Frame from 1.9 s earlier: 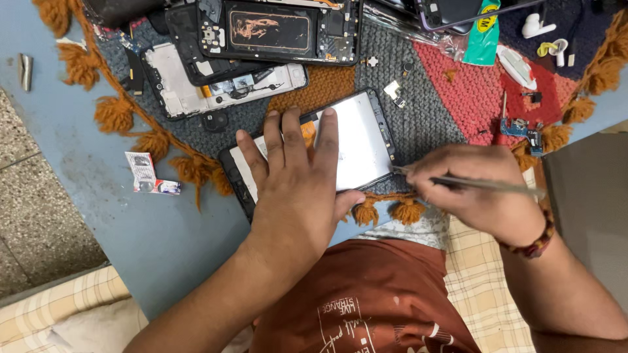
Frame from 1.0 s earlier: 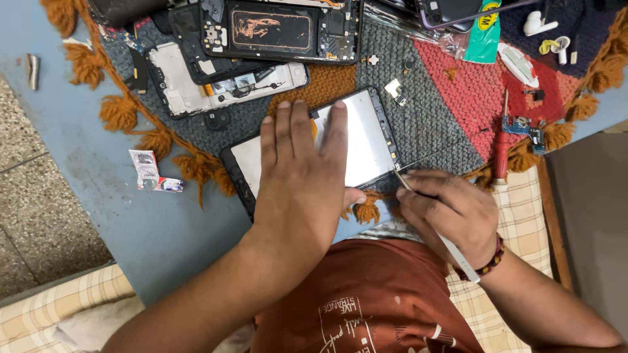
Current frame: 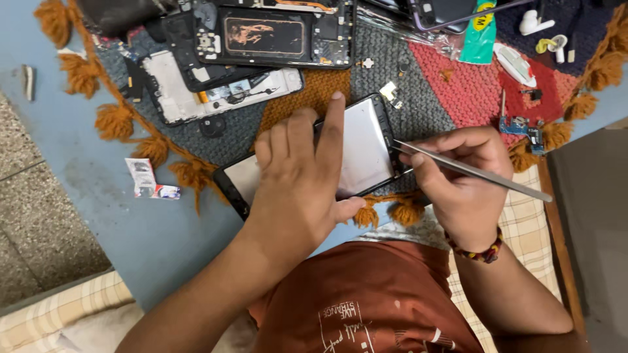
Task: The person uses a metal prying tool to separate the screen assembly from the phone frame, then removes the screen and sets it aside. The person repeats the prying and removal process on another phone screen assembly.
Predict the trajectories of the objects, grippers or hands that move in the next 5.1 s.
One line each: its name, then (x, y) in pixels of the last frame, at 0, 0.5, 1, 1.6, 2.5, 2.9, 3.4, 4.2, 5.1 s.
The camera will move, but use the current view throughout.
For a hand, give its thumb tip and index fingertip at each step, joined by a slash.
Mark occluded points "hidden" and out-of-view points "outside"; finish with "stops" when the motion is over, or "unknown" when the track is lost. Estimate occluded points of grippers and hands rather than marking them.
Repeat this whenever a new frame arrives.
black-framed screen assembly with silver back and orange flex cable: (309, 160) (308, 159) (306, 158) (310, 161) (307, 196) (351, 221) (355, 239) (320, 182) (326, 175)
long metal tweezers (prying tool): (473, 171) (460, 184) (439, 201) (432, 200) (474, 204) (452, 192) (468, 208) (504, 191) (468, 218)
left hand: (360, 205)/(335, 100) (361, 203)/(334, 97) (362, 204)/(337, 98) (367, 208)/(338, 100) (300, 157)/(306, 164) (321, 195)/(337, 187) (312, 216)/(332, 204) (291, 211)/(264, 174) (332, 232)/(275, 152)
right hand: (421, 156)/(445, 143) (413, 162)/(433, 159) (396, 168)/(416, 170) (395, 167)/(410, 168) (452, 181)/(424, 205) (411, 183)/(397, 207) (427, 207)/(420, 231) (456, 179)/(463, 181) (427, 199)/(452, 200)

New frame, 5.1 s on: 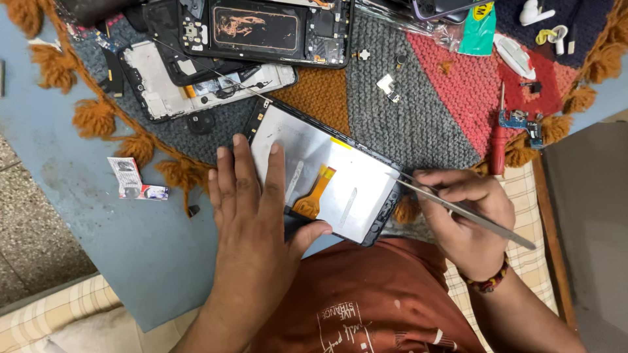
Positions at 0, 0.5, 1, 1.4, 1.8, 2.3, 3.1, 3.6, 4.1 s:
black-framed screen assembly with silver back and orange flex cable: (324, 172) (325, 171) (322, 171) (321, 172) (324, 172) (322, 174) (309, 150) (305, 157) (304, 160)
long metal tweezers (prying tool): (466, 213) (472, 216) (470, 206) (477, 183) (492, 174) (495, 166) (561, 159) (543, 191) (543, 198)
left hand: (330, 230)/(271, 149) (329, 228)/(274, 149) (331, 229)/(271, 150) (329, 228)/(269, 151) (329, 228)/(269, 157) (331, 228)/(272, 165) (297, 168)/(134, 159) (328, 214)/(336, 201) (373, 191)/(374, 179)
right hand: (424, 195)/(450, 195) (431, 198)/(459, 196) (419, 189)/(443, 187) (422, 176)/(439, 174) (440, 174)/(458, 169) (446, 171)/(461, 163) (473, 155)/(506, 146) (453, 177)/(479, 172) (448, 183)/(480, 179)

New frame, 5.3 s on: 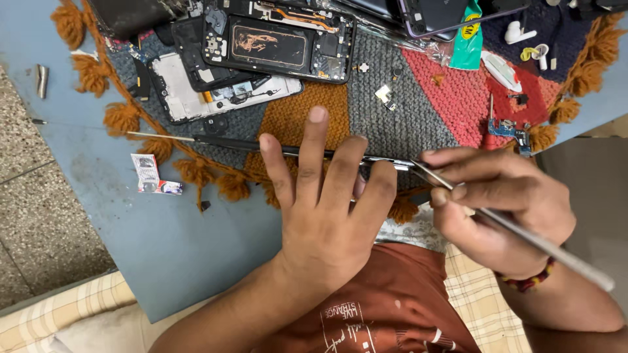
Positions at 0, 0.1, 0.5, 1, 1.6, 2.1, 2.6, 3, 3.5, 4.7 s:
black-framed screen assembly with silver back and orange flex cable: (306, 153) (308, 153) (307, 159) (307, 161) (306, 154) (307, 150) (307, 155) (307, 159) (308, 162) (305, 166)
long metal tweezers (prying tool): (512, 227) (499, 236) (519, 221) (514, 202) (517, 203) (499, 245) (511, 229) (491, 247) (515, 243) (457, 235)
black phone frame with copper-stained battery bay: (279, 43) (279, 43) (279, 43) (288, 65) stops
left hand: (355, 177)/(377, 167) (363, 181)/(380, 167) (357, 181)/(380, 173) (357, 181)/(380, 175) (375, 179)/(377, 170) (378, 177)/(377, 168) (379, 180)/(376, 176) (369, 180)/(374, 180) (365, 186)/(375, 180) (357, 186)/(375, 182)
right hand: (435, 198)/(461, 189) (426, 197)/(451, 199) (430, 198)/(457, 191) (434, 194)/(458, 187) (432, 188)/(455, 184) (439, 208)/(454, 210) (430, 222)/(443, 224) (507, 232)/(484, 212) (449, 223)/(448, 204) (416, 209)/(446, 216)

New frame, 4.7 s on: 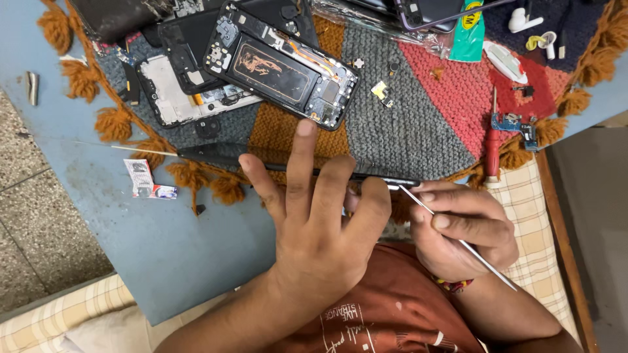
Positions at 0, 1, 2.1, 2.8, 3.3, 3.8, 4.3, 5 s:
black-framed screen assembly with silver back and orange flex cable: (298, 169) (296, 168) (292, 167) (293, 158) (277, 149) (275, 153) (273, 158) (270, 159)
long metal tweezers (prying tool): (458, 237) (450, 234) (483, 200) (479, 190) (462, 187) (452, 195) (448, 204) (431, 215)
left hand: (351, 189)/(369, 184) (356, 188)/(367, 185) (367, 183)/(364, 178) (363, 176)/(367, 171) (356, 177)/(357, 160) (356, 188)/(368, 162) (356, 191)/(368, 168) (353, 188)/(368, 174)
right hand: (415, 210)/(446, 218) (402, 205)/(433, 211) (408, 184)/(433, 187) (405, 173)/(428, 177) (391, 171)/(410, 170) (392, 180)/(411, 179) (386, 189)/(407, 188) (382, 196)/(401, 198)

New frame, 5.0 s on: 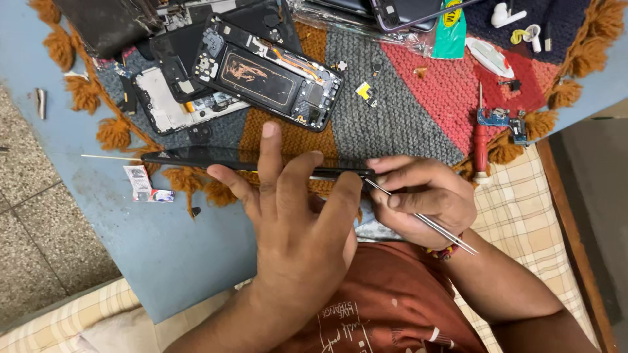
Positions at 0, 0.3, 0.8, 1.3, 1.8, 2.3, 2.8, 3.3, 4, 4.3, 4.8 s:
black-framed screen assembly with silver back and orange flex cable: (257, 165) (259, 166) (260, 166) (259, 165) (258, 164) (256, 160) (257, 161) (255, 158) (255, 155) (258, 153) (277, 161)
long metal tweezers (prying tool): (420, 216) (420, 217) (414, 221) (407, 226) (421, 219) (439, 185) (440, 184) (438, 176) (424, 199) (430, 189) (462, 179)
left hand: (339, 190)/(351, 177) (339, 196)/(352, 177) (344, 195)/(352, 182) (342, 191)/(351, 183) (343, 191)/(352, 174) (341, 189)/(353, 169) (345, 191)/(355, 170) (342, 191)/(349, 170) (329, 196)/(336, 169) (293, 194)/(296, 169) (272, 214)/(266, 186)
right hand: (372, 197)/(390, 199) (372, 199)/(392, 201) (368, 204)/(389, 205) (368, 203)/(380, 210) (368, 196)/(393, 199) (378, 174)/(401, 179) (378, 176)/(400, 178) (376, 168)/(399, 174) (371, 186)/(391, 189) (376, 180)/(398, 182) (401, 176)/(423, 172)

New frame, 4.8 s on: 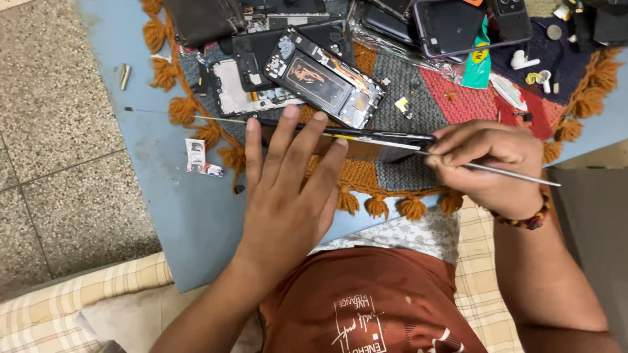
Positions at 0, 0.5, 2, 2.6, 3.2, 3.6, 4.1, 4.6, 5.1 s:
black-framed screen assembly with silver back and orange flex cable: (339, 137) (365, 134) (344, 147) (302, 141) (317, 175) (349, 180) (358, 193) (347, 207) (359, 164)
long metal tweezers (prying tool): (486, 169) (527, 138) (455, 26) (375, 19) (370, 27) (356, 22) (280, 51) (176, 69) (220, 101)
left hand: (331, 177)/(337, 147) (341, 148)/(341, 130) (373, 107)/(395, 48) (298, 97)/(325, 90) (302, 131)/(322, 116) (322, 153)/(342, 144) (306, 180)/(322, 158) (264, 208)/(274, 182) (301, 189)/(309, 169)
right hand: (434, 165)/(453, 162) (466, 134)/(486, 132) (407, 48)/(419, 19) (353, 37)/(354, 32) (349, 51)/(352, 51) (338, 57)/(337, 53) (285, 110)/(284, 99) (219, 139)/(212, 123) (244, 147)/(239, 127)

